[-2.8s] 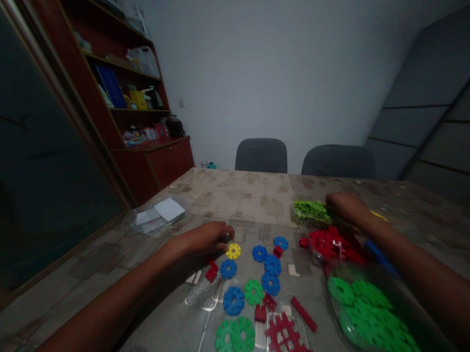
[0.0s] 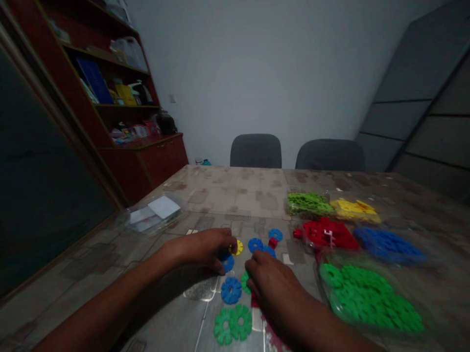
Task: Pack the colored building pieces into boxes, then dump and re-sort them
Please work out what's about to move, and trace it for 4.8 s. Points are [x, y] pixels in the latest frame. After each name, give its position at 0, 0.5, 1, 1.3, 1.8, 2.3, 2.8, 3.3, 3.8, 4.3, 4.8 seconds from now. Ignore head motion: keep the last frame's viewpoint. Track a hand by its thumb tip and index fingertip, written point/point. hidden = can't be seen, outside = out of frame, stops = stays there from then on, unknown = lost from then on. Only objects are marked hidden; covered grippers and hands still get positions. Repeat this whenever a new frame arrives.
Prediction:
green flower disc: [245, 283] [248, 286] [265, 278] [274, 274] [294, 265] hidden hidden hidden hidden hidden hidden
green flower disc: [240, 322] [240, 322] [239, 320] [236, 324] [293, 266] hidden hidden hidden hidden hidden hidden
small red block: [208, 267] [208, 267] [208, 267] [208, 267] [208, 267] [208, 267] [208, 267] [208, 267] [208, 267] [209, 267] [223, 255]
small red cube: [255, 301] [255, 301] [255, 301] [255, 301] [255, 301] [255, 301] [256, 316] [281, 268] hidden hidden hidden
small red cube: [264, 291] [264, 291] [264, 291] [264, 291] [264, 291] [264, 291] [273, 277] [281, 263] hidden hidden hidden
left hand: [221, 274]/[234, 256] [221, 272]/[233, 255] [222, 274]/[233, 254] [221, 274]/[232, 254] [221, 274]/[233, 254] [225, 260]/[233, 252] [220, 272]/[236, 250] [220, 276]/[237, 256] [236, 256]/[247, 250] [199, 283]/[218, 259] [217, 262]/[230, 257]
right hand: [252, 284]/[247, 281] [258, 294]/[248, 280] [246, 342]/[242, 308] [243, 347]/[234, 317] [296, 275]/[295, 279] [325, 249]/[318, 253] [262, 337]/[255, 314] [291, 270]/[285, 272] [340, 217]/[330, 214] [303, 346]/[279, 320] [278, 329]/[267, 315]

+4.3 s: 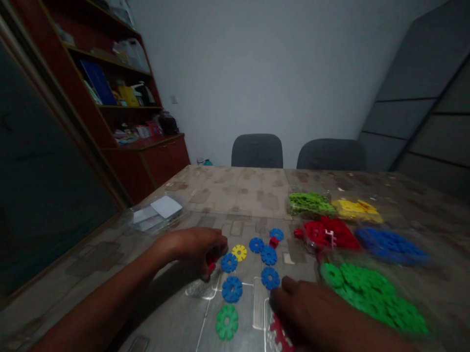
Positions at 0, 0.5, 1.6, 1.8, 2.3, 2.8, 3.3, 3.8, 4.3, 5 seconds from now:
blue flower disc: [256, 244] [256, 244] [256, 244] [256, 244] [256, 244] [255, 253] stops
blue flower disc: [269, 256] [269, 256] [269, 256] [269, 256] [269, 258] [268, 295] [264, 292] [297, 247] hidden hidden
blue flower disc: [270, 278] [270, 278] [270, 278] [270, 278] [269, 289] [267, 300] [265, 294] [298, 248] hidden hidden
small red block: [211, 266] [225, 254] hidden hidden hidden hidden hidden hidden hidden hidden
left hand: [201, 282]/[220, 259] [219, 261]/[232, 256] [298, 223]/[312, 221] [261, 231]/[269, 226] [251, 255]/[264, 246] [247, 264]/[259, 251] [245, 262]/[253, 249] [245, 262]/[252, 250] [248, 254]/[256, 252] [230, 262]/[244, 246]
right hand: [304, 345]/[281, 319] [280, 328]/[269, 314] unknown

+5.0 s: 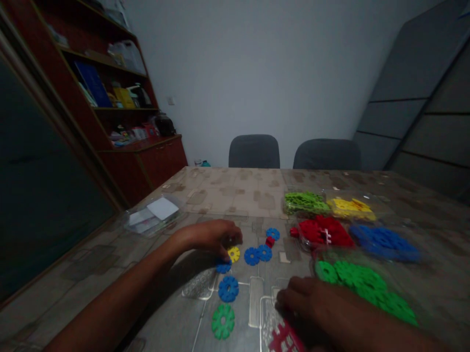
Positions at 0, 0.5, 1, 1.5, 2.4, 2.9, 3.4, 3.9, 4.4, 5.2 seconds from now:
yellow flower disc: [234, 254] [234, 258] [254, 265] [283, 251] hidden hidden hidden hidden hidden hidden
blue flower disc: [223, 266] [223, 266] hidden hidden hidden [238, 257] [234, 261] [233, 260] stops
blue flower disc: [252, 256] [252, 256] [252, 256] [252, 256] [252, 256] [252, 256] [252, 256] [251, 262] [247, 266] [269, 244]
blue flower disc: [264, 253] [264, 253] [264, 253] [264, 253] [264, 253] [263, 257] [261, 261] [260, 265] [254, 271] [270, 246]
red lattice panel: [285, 338] [272, 325] [280, 324] stops
left hand: [226, 262]/[241, 246] [226, 272]/[236, 253] [245, 263]/[255, 253] [246, 258]/[254, 254] [240, 268]/[254, 247] [226, 266]/[241, 252] [227, 266]/[241, 256] [225, 265]/[238, 254] [224, 262]/[235, 251] [229, 263]/[234, 251]
right hand: [314, 344]/[288, 314] [293, 346]/[274, 315] [285, 298]/[273, 289] [294, 261]/[288, 269] [328, 233]/[318, 236] [272, 273]/[253, 254] [270, 264]/[263, 253] [267, 268]/[260, 261] [259, 273]/[250, 253] [272, 249]/[268, 247]

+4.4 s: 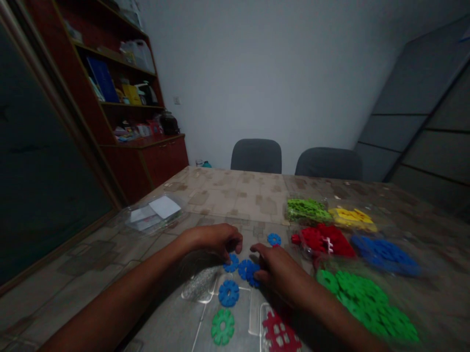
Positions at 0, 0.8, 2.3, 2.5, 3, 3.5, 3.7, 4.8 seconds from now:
blue flower disc: [231, 263] [233, 262] [240, 271] [239, 276] stops
blue flower disc: [228, 293] [228, 293] [228, 293] [228, 293] [228, 293] [228, 293] [228, 293] [332, 234]
blue flower disc: [248, 271] [271, 250] hidden hidden hidden hidden hidden hidden
blue flower disc: [254, 277] [273, 252] hidden hidden hidden hidden hidden hidden
blue flower disc: [274, 240] hidden [269, 243] [269, 244] [270, 247] [238, 275] [237, 282] [330, 234]
left hand: [224, 266]/[235, 255] [229, 267]/[234, 254] [226, 277]/[238, 272] [226, 265]/[237, 256] [222, 265]/[231, 251] [223, 262]/[229, 251] [223, 262]/[229, 251] [231, 312]/[255, 288]
right hand: [260, 279]/[251, 258] [274, 255]/[270, 253] [266, 248]/[266, 238] [268, 247]/[269, 239] [268, 247]/[268, 239] [241, 294]/[236, 272] [242, 292]/[239, 273] [335, 237]/[334, 240]

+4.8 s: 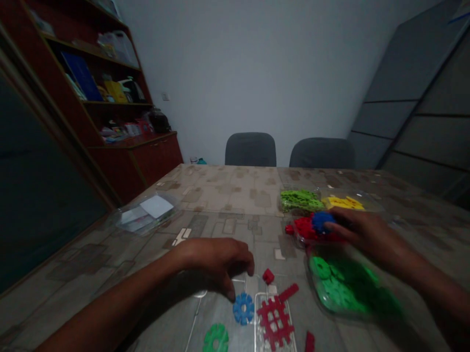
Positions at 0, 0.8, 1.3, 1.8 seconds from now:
blue flower disc: [243, 308] [242, 309] [276, 270] [382, 211]
left hand: [227, 303]/[249, 279] [236, 309]/[244, 301] [274, 273]/[263, 265] [259, 276]/[266, 265]
right hand: [326, 225]/[325, 227] [376, 209]/[367, 208] [294, 283]/[289, 276] [389, 213]/[389, 219]

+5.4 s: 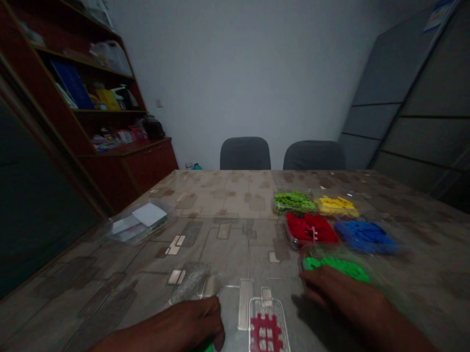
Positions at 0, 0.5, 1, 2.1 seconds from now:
green flower disc: hidden [201, 341] [231, 287] [229, 297]
right hand: [313, 294]/[295, 282] [323, 216]/[314, 218] [272, 335]/[263, 323] [317, 213]/[314, 211]

